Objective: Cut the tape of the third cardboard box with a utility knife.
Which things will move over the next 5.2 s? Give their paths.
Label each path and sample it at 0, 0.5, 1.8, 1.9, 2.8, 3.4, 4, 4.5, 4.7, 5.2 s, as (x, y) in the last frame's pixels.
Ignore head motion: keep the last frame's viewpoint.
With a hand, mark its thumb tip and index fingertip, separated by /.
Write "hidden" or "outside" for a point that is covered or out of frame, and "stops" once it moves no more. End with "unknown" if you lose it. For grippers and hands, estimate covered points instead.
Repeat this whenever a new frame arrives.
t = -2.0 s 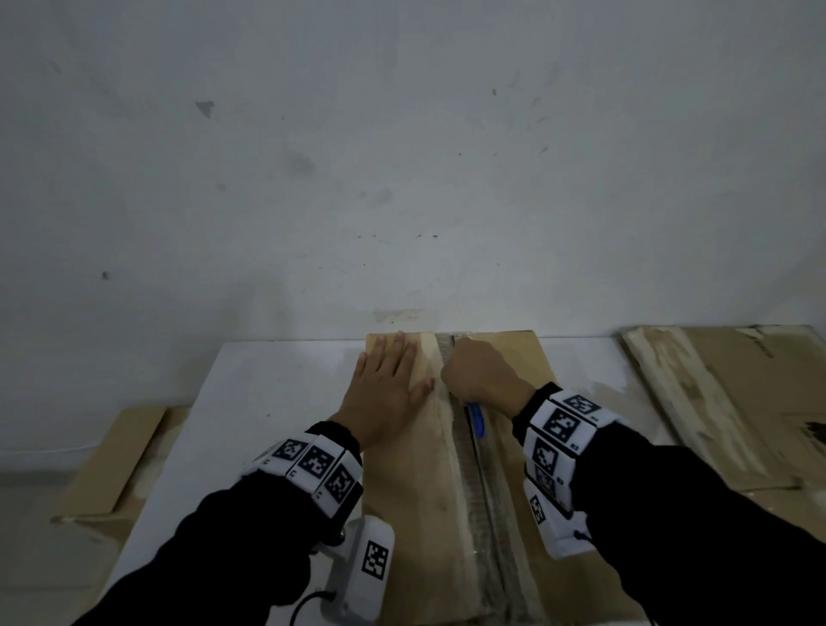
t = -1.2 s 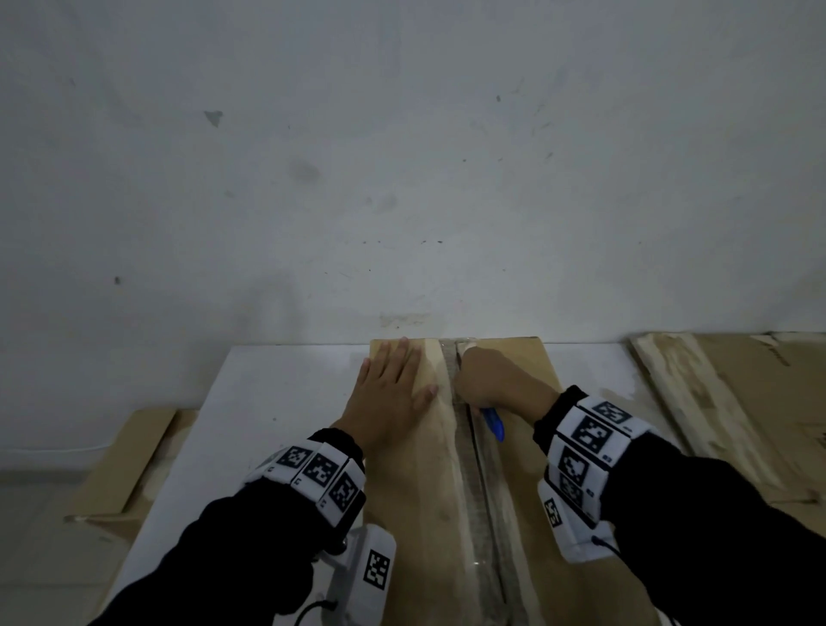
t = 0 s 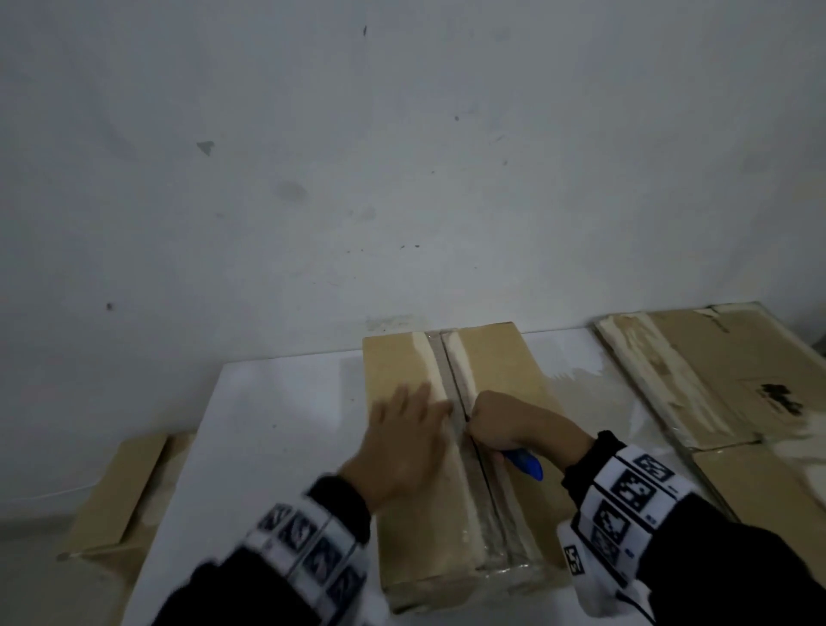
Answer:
brown cardboard box with white labels: (465, 465) (465, 465) (465, 465) (465, 465) (465, 465) (480, 480) (476, 466) stops
blue utility knife: (512, 454) (514, 479) (574, 622) (586, 625) outside (591, 612) outside outside outside outside
left hand: (443, 430)/(446, 391) (468, 481)/(449, 439) (482, 532)/(456, 478) (485, 530)/(459, 470) (488, 532)/(456, 470) (509, 610)/(449, 513) (469, 548)/(441, 507) (478, 555)/(448, 513) (479, 559)/(447, 517) (469, 577)/(485, 521)
right hand: (479, 428)/(486, 445) (481, 440)/(491, 453) (526, 583)/outside (531, 580)/outside outside (585, 612)/(568, 612) (550, 615)/(528, 537) (533, 597)/(518, 542) (546, 607)/(525, 537) (602, 603)/(583, 543)

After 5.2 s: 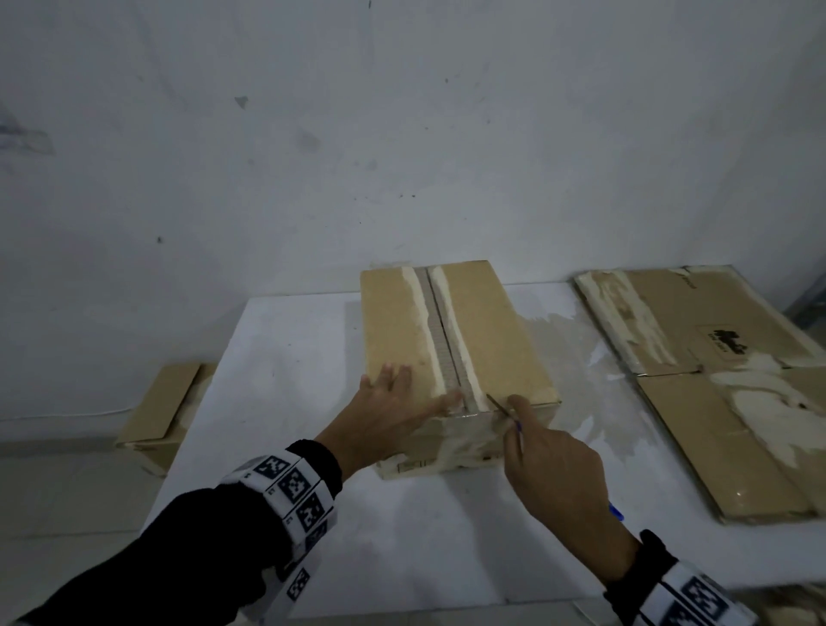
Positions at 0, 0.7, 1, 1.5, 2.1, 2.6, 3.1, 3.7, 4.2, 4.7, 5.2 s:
brown cardboard box with white labels: (449, 365) (450, 359) (449, 360) (449, 359) (450, 360) (448, 362) (461, 398) (427, 374) (430, 370) stops
blue utility knife: (552, 456) (546, 432) (525, 466) (528, 508) (481, 484) (535, 441) (527, 371) (525, 395) (518, 406) (517, 462) (503, 447)
left hand: (426, 417)/(444, 388) (475, 392)/(472, 398) (462, 391)/(461, 383) (468, 391)/(460, 381) (464, 385)/(464, 376) (468, 406)/(463, 358) (355, 414)/(409, 387) (395, 397)/(387, 356) (413, 418)/(397, 390) (409, 409)/(394, 387) (417, 410)/(401, 387)
right hand: (515, 425)/(511, 395) (526, 411)/(519, 415) (510, 444)/(516, 475) (511, 456)/(514, 474) (476, 421)/(470, 440) (514, 440)/(539, 463) (519, 364)/(509, 370) (519, 391)/(508, 378) (503, 400)/(492, 386) (466, 427)/(461, 391) (461, 418)/(461, 396)

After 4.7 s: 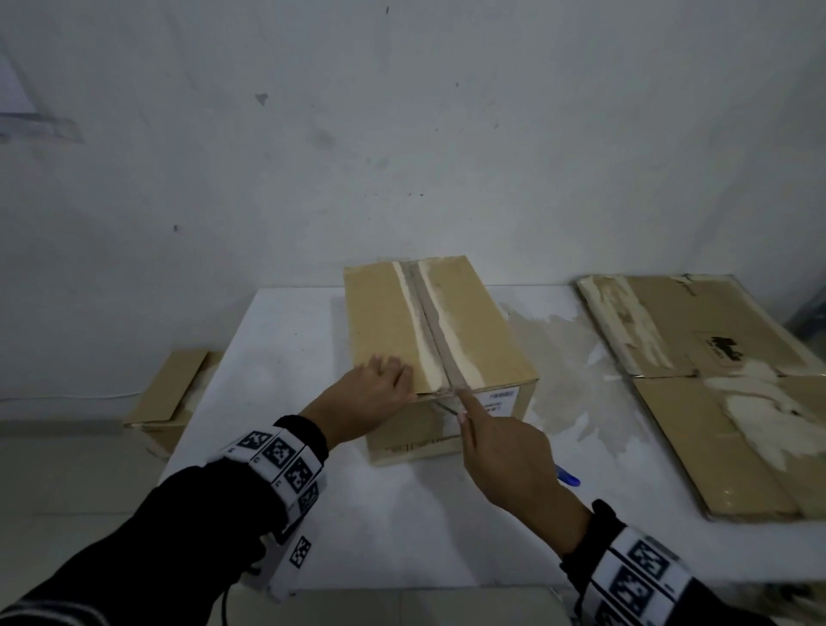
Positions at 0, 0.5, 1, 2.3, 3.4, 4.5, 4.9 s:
blue utility knife: (510, 447) (486, 430) (488, 423) (547, 470) (534, 456) (555, 459) (610, 423)
left hand: (409, 394)/(396, 374) (416, 395)/(402, 374) (416, 394)/(401, 374) (467, 380)/(463, 382) (463, 376)/(458, 377) (464, 358)/(458, 366) (489, 385)/(451, 361)
right hand: (462, 412)/(460, 378) (459, 405)/(459, 385) (460, 389)/(459, 371) (513, 419)/(506, 450) (507, 405)/(497, 428) (478, 400)/(477, 421) (551, 374)/(542, 405)

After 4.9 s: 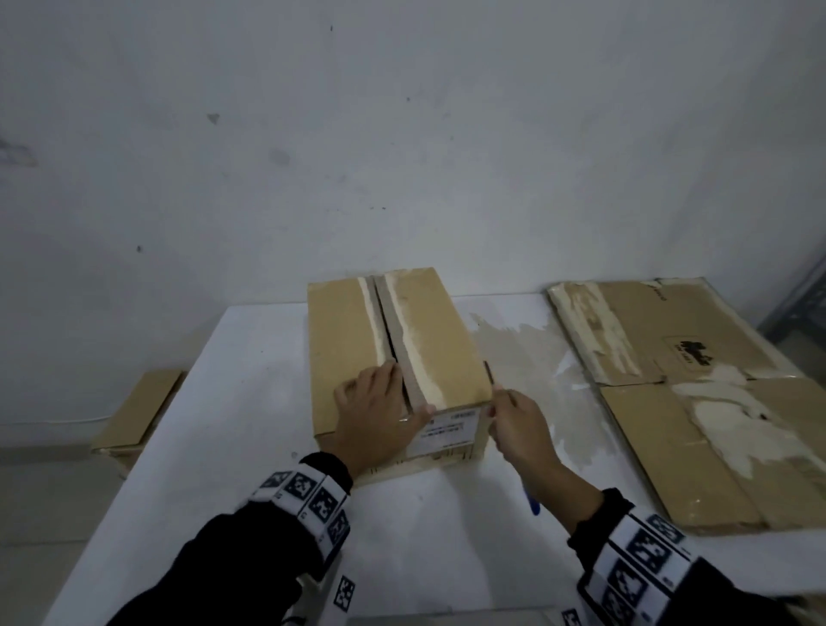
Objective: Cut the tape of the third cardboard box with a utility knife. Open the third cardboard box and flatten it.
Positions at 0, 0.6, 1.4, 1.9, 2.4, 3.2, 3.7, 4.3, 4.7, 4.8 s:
brown cardboard box with white labels: (394, 370) (395, 361) (395, 343) (389, 345) (388, 339) (326, 331) (321, 328) (335, 334) stops
blue utility knife: (512, 445) (527, 431) (480, 369) stops
left hand: (435, 401)/(404, 376) (418, 408)/(393, 363) (329, 312)/(318, 304) (282, 380)/(287, 363) (438, 351)/(400, 323) (244, 393)/(234, 404) (268, 310)/(291, 345) (231, 303)/(241, 306) stops
right hand: (499, 387)/(490, 420) (524, 427)/(544, 413) (498, 337)/(519, 338) (488, 340)/(509, 340) (509, 357)/(538, 362) (273, 302)/(280, 287) (371, 298)/(414, 270) (383, 328)/(403, 304) (387, 304)/(385, 319) (390, 306)/(387, 318)

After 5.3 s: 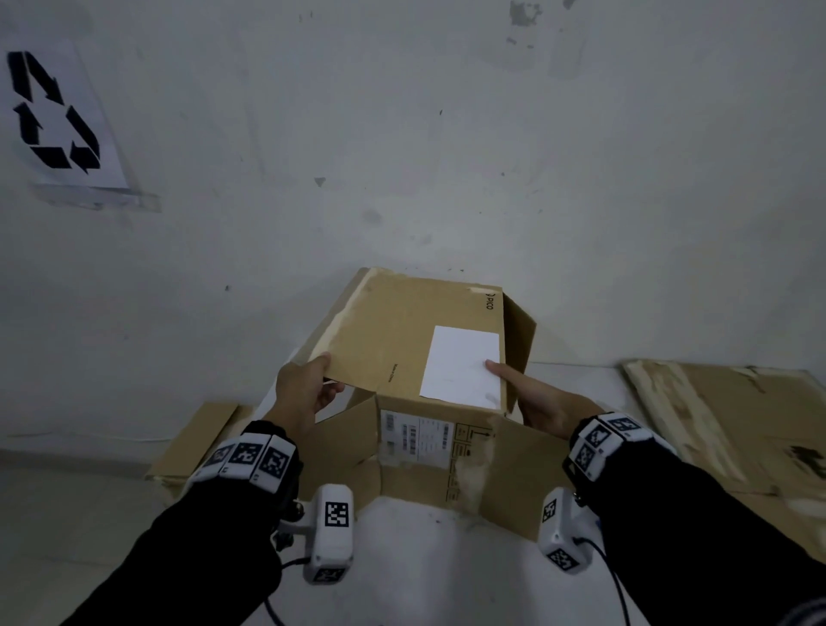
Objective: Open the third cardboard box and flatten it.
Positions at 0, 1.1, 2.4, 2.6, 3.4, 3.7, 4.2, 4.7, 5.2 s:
brown cardboard box with white labels: (423, 398) (436, 397) (469, 381) (470, 377) (446, 410) (441, 383) (433, 385) (434, 428) (447, 395)
left hand: (326, 355)/(329, 366) (384, 377)/(392, 382) (470, 338)/(457, 328) (424, 320)/(426, 326) (416, 306)/(391, 302) (410, 333)/(399, 351) (422, 440)/(395, 424) (390, 475)/(388, 456) (409, 373)/(391, 367)
right hand: (487, 365)/(478, 386) (491, 382)/(512, 312) (467, 335)/(536, 296) (460, 339)/(497, 338) (455, 358)/(472, 374) (440, 331)/(466, 343) (437, 358)/(466, 352) (412, 402)/(464, 383) (530, 368)/(569, 321)

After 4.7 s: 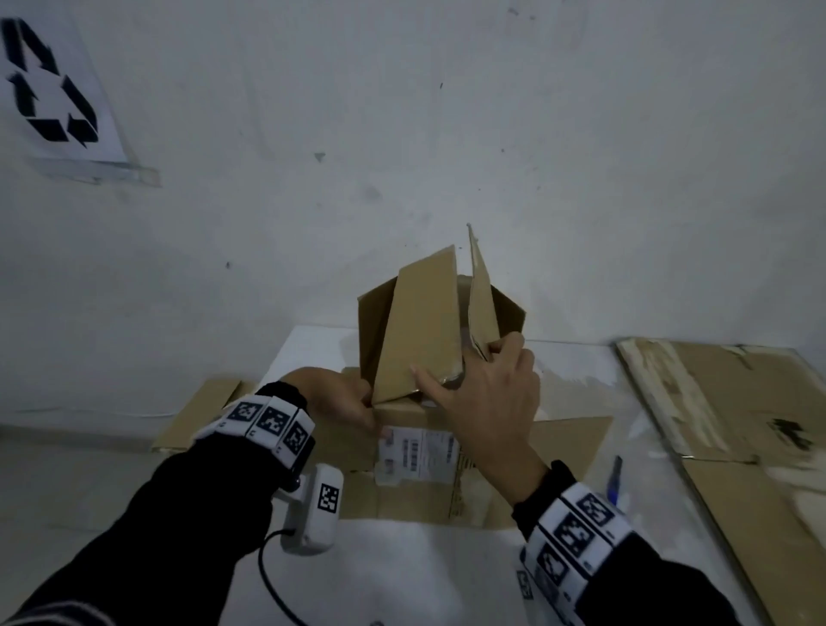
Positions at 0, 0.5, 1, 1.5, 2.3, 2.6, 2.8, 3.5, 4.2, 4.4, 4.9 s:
brown cardboard box with white labels: (432, 394) (444, 363) (445, 353) (440, 349) (452, 380) (426, 370) (432, 372) (421, 371) (430, 420) (434, 434) (432, 431)
left hand: (389, 437)/(387, 421) (409, 342)/(390, 339) (394, 328)/(370, 355) (395, 320)/(381, 310) (442, 367)/(402, 299) (370, 336)/(378, 334) (349, 332)/(363, 324) (370, 306)/(363, 308) (360, 401)/(369, 402) (352, 411)/(365, 415) (380, 396)/(372, 414)
right hand: (411, 367)/(461, 351) (525, 338)/(564, 292) (484, 351)/(531, 342) (478, 347)/(490, 330) (433, 354)/(478, 329) (442, 301)/(434, 299) (445, 297)/(432, 294) (430, 289)/(429, 290) (399, 415)/(414, 382) (414, 439)/(416, 400) (410, 433)/(414, 420)

